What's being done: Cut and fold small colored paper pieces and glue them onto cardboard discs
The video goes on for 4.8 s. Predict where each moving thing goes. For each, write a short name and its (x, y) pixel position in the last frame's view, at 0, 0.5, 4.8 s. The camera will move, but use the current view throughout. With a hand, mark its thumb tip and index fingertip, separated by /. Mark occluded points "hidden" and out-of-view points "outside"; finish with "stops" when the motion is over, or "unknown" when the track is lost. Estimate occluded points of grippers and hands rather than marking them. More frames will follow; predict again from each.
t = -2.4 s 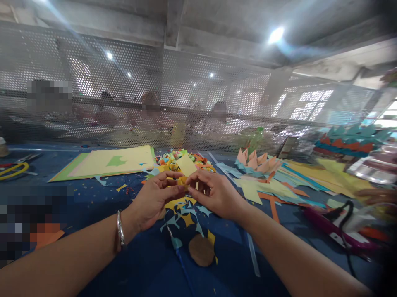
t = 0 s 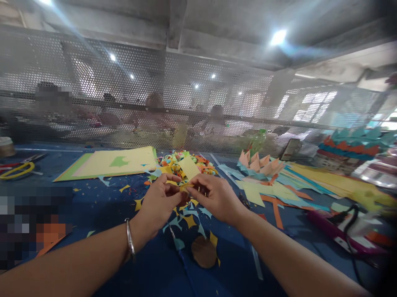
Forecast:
small folded yellow paper piece: (184, 189) (185, 186) (194, 199)
left hand: (191, 193)/(181, 182) (187, 194)/(182, 182) (187, 203)/(193, 198)

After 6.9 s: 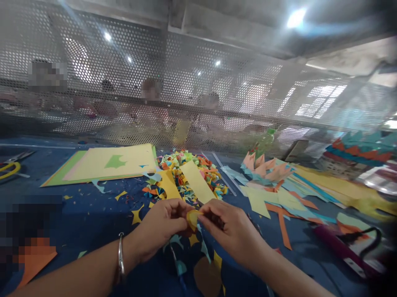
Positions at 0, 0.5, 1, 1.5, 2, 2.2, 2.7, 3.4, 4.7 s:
left hand: (196, 228)/(197, 218) (193, 218)/(192, 221) (196, 217)/(192, 218) (194, 215)/(190, 208) (197, 206)/(194, 211) (196, 206)/(193, 209) (198, 210)/(195, 212) (199, 214)/(193, 213) (199, 215)/(195, 216)

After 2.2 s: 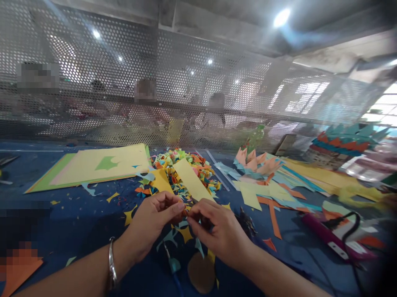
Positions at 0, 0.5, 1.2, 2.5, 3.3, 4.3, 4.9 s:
dark blue hot glue gun: (251, 229) (251, 229) (251, 229) (251, 229) (251, 229) (251, 229) (259, 238)
left hand: (187, 204)/(185, 207) (189, 208)/(187, 210) (190, 212)/(185, 211) (191, 213)/(187, 214) (195, 220)/(188, 212) (195, 222)/(184, 203) (181, 207)/(178, 204)
right hand: (192, 219)/(193, 225) (192, 217)/(193, 223) (193, 217)/(193, 223) (195, 217)/(194, 222) (199, 218)/(192, 220) (198, 224)/(188, 220) (217, 223)/(208, 217)

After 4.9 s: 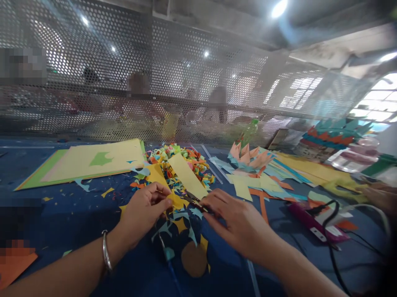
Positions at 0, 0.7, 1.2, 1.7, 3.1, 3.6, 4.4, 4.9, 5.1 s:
small folded yellow paper piece: (176, 201) (179, 209) (182, 219) (182, 224) (183, 227) (184, 229) (181, 211) stops
dark blue hot glue gun: (247, 225) (252, 231) (230, 248) (222, 254) (221, 255) (227, 251) (252, 231) (248, 247) (248, 247)
left hand: (174, 200)/(171, 197) (179, 208)/(175, 210) (181, 216)/(179, 217) (182, 220)/(181, 223) (179, 225)/(180, 226) (182, 228)/(182, 229) (182, 210)/(177, 215) (183, 210)/(179, 215) (183, 207)/(180, 215)
right hand: (209, 214)/(200, 209) (263, 244)/(252, 226) (236, 258)/(227, 250) (232, 260)/(219, 258) (233, 256)/(222, 256) (236, 260)/(226, 252) (262, 237)/(253, 222) (193, 218)/(193, 220) (195, 213)/(194, 221)

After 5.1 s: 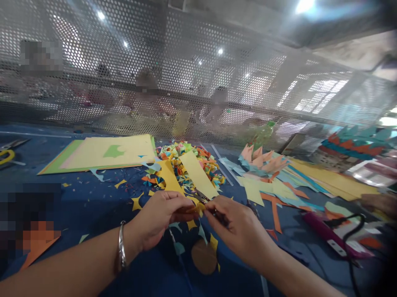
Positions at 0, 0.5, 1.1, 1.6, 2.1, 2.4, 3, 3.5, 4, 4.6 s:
small folded yellow paper piece: (197, 210) (196, 207) (196, 209) (194, 208) (181, 215) stops
yellow paper sheet with round cutouts: (169, 177) (169, 177) (169, 177) (169, 177) (169, 177) (169, 177) (169, 177) (172, 194) stops
left hand: (199, 204)/(195, 211) (199, 213)/(191, 198) (198, 213)/(192, 204) (193, 212)/(189, 202) (175, 203)/(176, 203) (168, 203)/(172, 205) (184, 209)/(183, 212) (162, 190)/(166, 194) (159, 179)/(163, 177) (162, 198)/(158, 196)
right hand: (209, 211)/(207, 220) (205, 211)/(205, 223) (201, 213)/(205, 223) (201, 216)/(207, 226) (202, 238)/(204, 241) (201, 243)/(204, 244) (206, 261)/(208, 249) (208, 225)/(208, 230) (209, 230)/(209, 234) (206, 240)/(207, 247)

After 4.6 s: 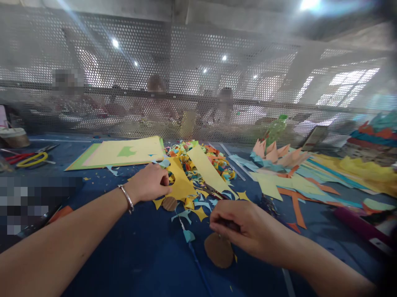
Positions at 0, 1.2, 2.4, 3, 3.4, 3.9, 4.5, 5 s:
yellow paper sheet with round cutouts: (179, 182) (151, 142) (151, 141) (158, 148) (150, 158) (137, 184) (143, 194) (143, 194)
pale yellow-green paper strip: (207, 170) (207, 170) (214, 167) (225, 163) (209, 177) (208, 185) (208, 177) (213, 176)
left hand: (171, 189)/(167, 188) (145, 148)/(146, 157) (152, 140)/(152, 142) (158, 147)/(159, 147) (150, 160)/(148, 153) (134, 179)/(136, 175) (162, 156)/(170, 149) (166, 155)/(175, 152)
right hand: (214, 225)/(216, 233) (226, 185)/(228, 189) (224, 178)/(225, 174) (232, 165)/(231, 166) (219, 180)/(220, 185) (218, 187)/(218, 192) (225, 180)/(220, 180) (232, 173)/(227, 172)

